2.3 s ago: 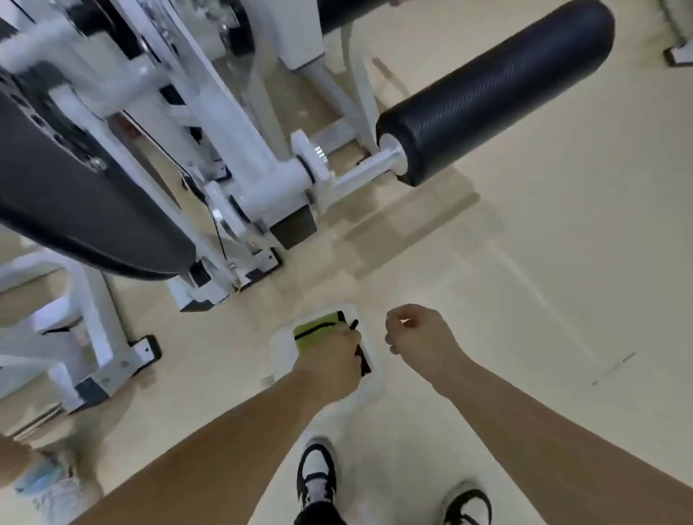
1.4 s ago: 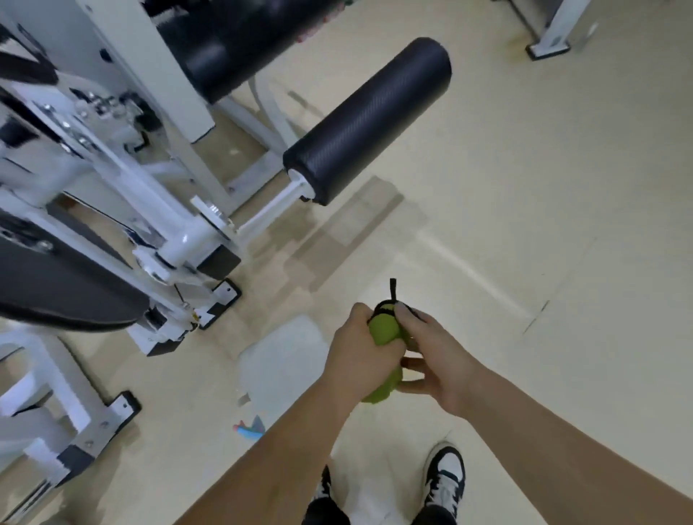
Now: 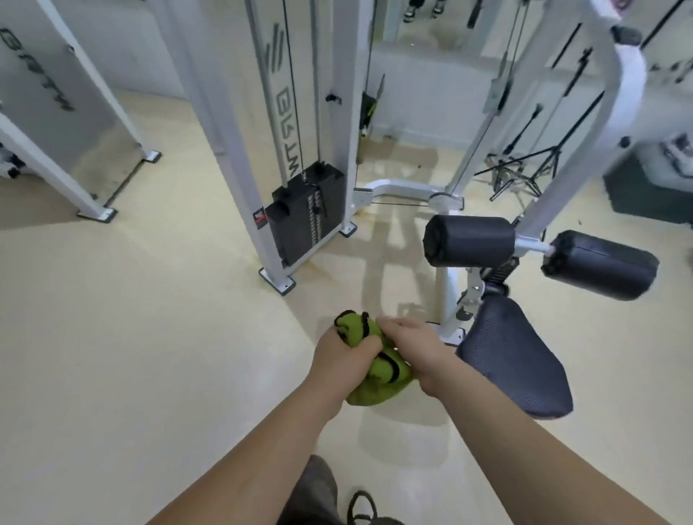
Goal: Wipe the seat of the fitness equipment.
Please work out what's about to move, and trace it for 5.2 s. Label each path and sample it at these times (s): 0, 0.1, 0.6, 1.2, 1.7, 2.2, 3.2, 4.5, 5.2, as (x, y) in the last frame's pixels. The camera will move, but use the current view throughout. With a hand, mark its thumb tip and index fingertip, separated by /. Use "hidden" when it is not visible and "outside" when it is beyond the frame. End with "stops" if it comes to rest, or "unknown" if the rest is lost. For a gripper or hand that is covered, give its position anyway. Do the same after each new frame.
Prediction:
green towel with black trim: (375, 363) (391, 346) (528, 343) (506, 307) (515, 321) (516, 326) (498, 344) (548, 369) (541, 361)
left hand: (376, 342)/(370, 337) (393, 319)/(391, 326) (537, 338)/(523, 323) (510, 317)/(506, 297) (512, 325)/(517, 302) (507, 330)/(518, 309) (488, 352)/(494, 329) (547, 386)/(541, 360) (547, 349)/(537, 333)
right hand: (374, 318)/(370, 330) (400, 304)/(396, 320) (536, 315)/(526, 328) (542, 333)/(546, 335) (538, 336)/(533, 334) (538, 335)/(533, 333) (538, 335)/(531, 333) (559, 381)/(554, 390) (565, 374)/(552, 386)

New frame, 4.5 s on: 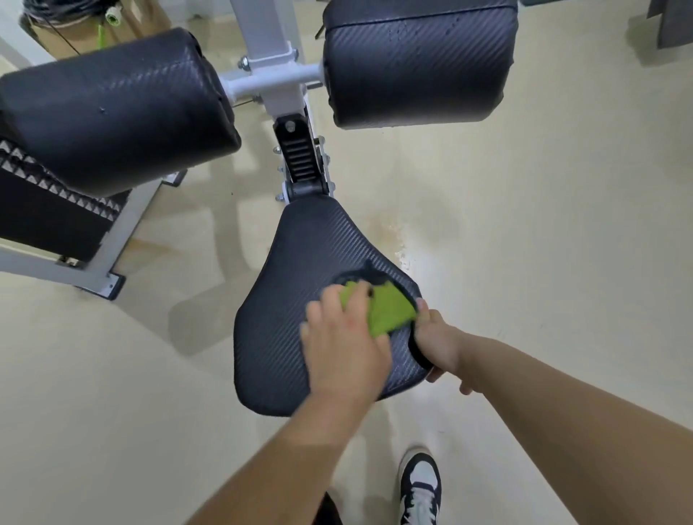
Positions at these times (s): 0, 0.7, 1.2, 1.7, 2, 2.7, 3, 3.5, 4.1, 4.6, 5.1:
green towel with black trim: (376, 305) (331, 310) (366, 332) (346, 334) (317, 384) (307, 206) (262, 282) (299, 204) (254, 279) (297, 307) (319, 226)
left hand: (376, 338)/(362, 293) (334, 281)/(319, 253) (365, 358)/(373, 315) (340, 357)/(339, 320) (333, 423)/(329, 375) (307, 216)/(296, 188) (261, 303)/(252, 267) (297, 214)/(285, 190) (253, 293)/(237, 272) (291, 324)/(295, 292) (315, 239)/(313, 210)
right hand: (409, 312)/(418, 323) (417, 295)/(418, 314) (415, 294)/(416, 313) (413, 295)/(416, 312) (413, 295)/(433, 281) (318, 269)/(375, 234) (313, 269)/(368, 234) (318, 271)/(373, 233) (312, 273)/(367, 238) (322, 264)/(369, 236) (348, 235)/(364, 230)

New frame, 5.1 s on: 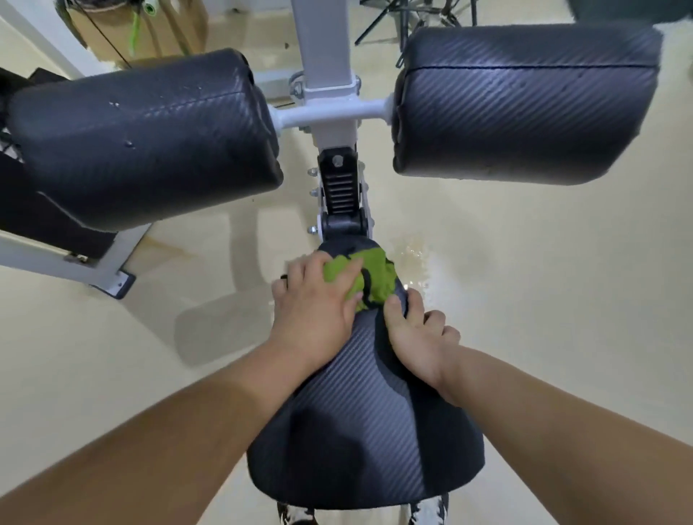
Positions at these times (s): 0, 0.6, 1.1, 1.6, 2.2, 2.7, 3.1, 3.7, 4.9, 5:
green towel with black trim: (361, 277) (471, 409) (323, 362) (359, 409) outside (133, 39) (61, 52) (61, 54) (148, 27) (69, 44)
left hand: (355, 292)/(355, 256) (519, 451)/(499, 439) (327, 385)/(318, 364) (353, 405)/(343, 412) outside (130, 48)/(133, 52) (41, 64)/(57, 67) (42, 60)/(47, 74) (137, 46)/(163, 18) (61, 56)/(79, 42)
right hand: (395, 295)/(409, 284) (525, 366)/(500, 377) (445, 375)/(454, 376) (434, 339)/(432, 352) (166, 1)/(168, 34) (229, 99)/(218, 57) (196, 88)/(221, 51) (198, 63)/(237, 92) (227, 88)/(246, 88) (219, 92)/(243, 86)

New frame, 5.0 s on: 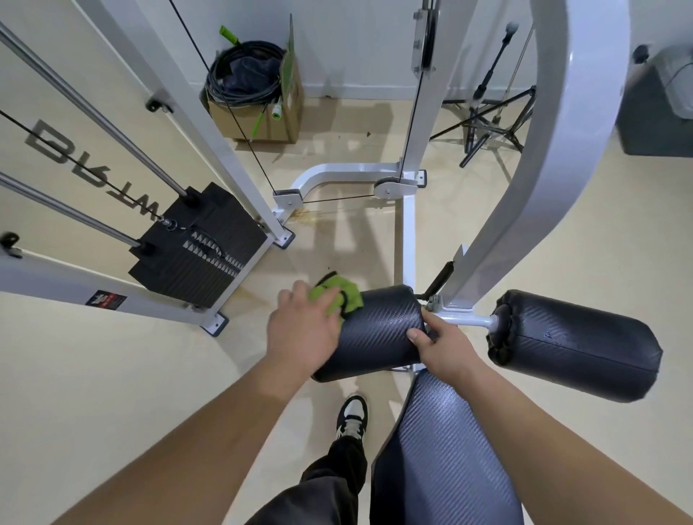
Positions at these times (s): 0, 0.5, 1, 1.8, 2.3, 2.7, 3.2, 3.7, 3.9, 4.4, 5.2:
green towel with black trim: (335, 297) (365, 295) (338, 293) (405, 289) (395, 291) (401, 288) (373, 289) (335, 302) (347, 291) (330, 284) (409, 291)
left hand: (335, 309)/(335, 289) (369, 301)/(367, 284) (341, 301)/(337, 293) (401, 296)/(401, 283) (398, 306)/(396, 286) (406, 300)/(403, 283) (380, 305)/(374, 289) (341, 319)/(335, 305) (346, 299)/(341, 289) (330, 292)/(326, 281) (413, 308)/(409, 288)
right hand: (410, 333)/(412, 313) (417, 305)/(408, 324) (421, 318)/(411, 301) (414, 320)/(408, 307) (414, 305)/(407, 292) (419, 323)/(410, 307) (424, 327)/(411, 320) (407, 300)/(422, 322) (405, 300)/(410, 294) (411, 323)/(413, 301) (418, 330)/(412, 314)

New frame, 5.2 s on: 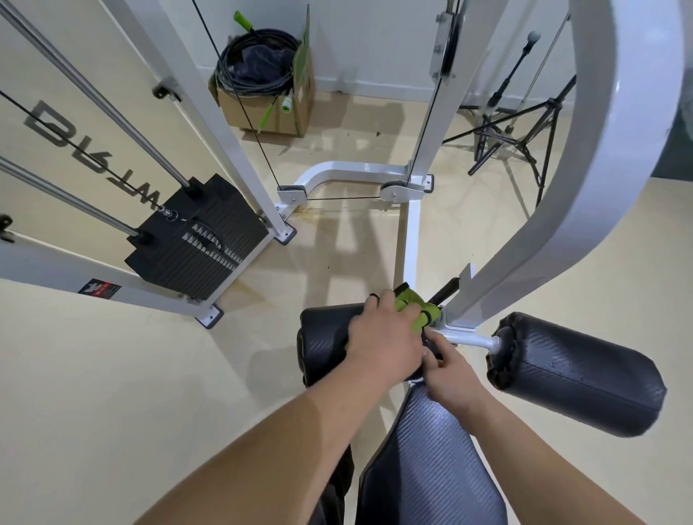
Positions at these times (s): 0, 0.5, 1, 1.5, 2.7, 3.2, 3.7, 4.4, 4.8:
green towel with black trim: (414, 310) (415, 314) (412, 324) (392, 312) (572, 337) (567, 336) (606, 360) (594, 349) (650, 371)
left hand: (417, 328)/(414, 306) (424, 335)/(415, 314) (413, 345)/(407, 325) (397, 335)/(391, 314) (590, 362)/(572, 339) (576, 364)/(567, 335) (615, 386)/(608, 357) (582, 363)/(589, 339) (627, 383)/(632, 360)
right hand: (420, 349)/(414, 331) (424, 329)/(423, 346) (425, 350)/(410, 340) (414, 339)/(416, 349) (661, 397)/(654, 364) (662, 374)/(645, 350) (663, 409)/(669, 380) (667, 400)/(671, 366) (659, 420)/(662, 388)

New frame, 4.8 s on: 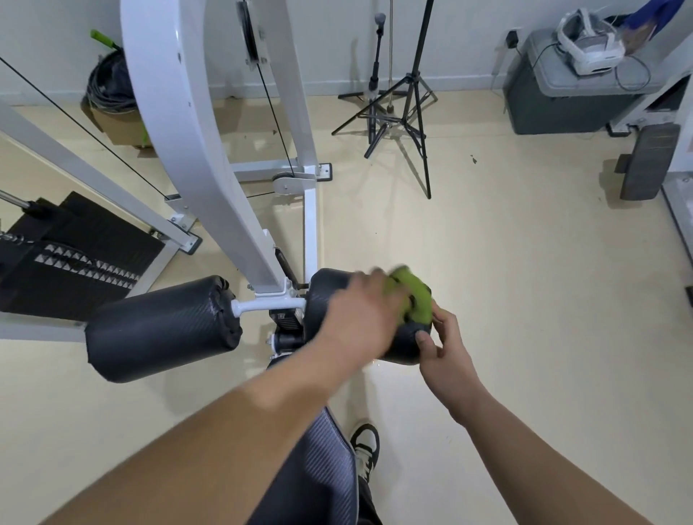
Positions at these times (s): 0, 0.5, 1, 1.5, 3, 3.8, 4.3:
green towel with black trim: (408, 297) (392, 301) (368, 288) (324, 266) (331, 270) (343, 285) (313, 412)
left hand: (389, 311)/(396, 290) (384, 320)/(396, 291) (354, 307)/(364, 282) (323, 276)/(322, 258) (325, 278)/(324, 264) (338, 299)/(342, 274) (319, 384)/(319, 358)
right hand: (425, 339)/(425, 310) (424, 307)/(426, 302) (417, 348)/(419, 316) (414, 311)/(438, 289) (414, 309)/(434, 281) (412, 345)/(428, 311) (403, 344)/(428, 315)

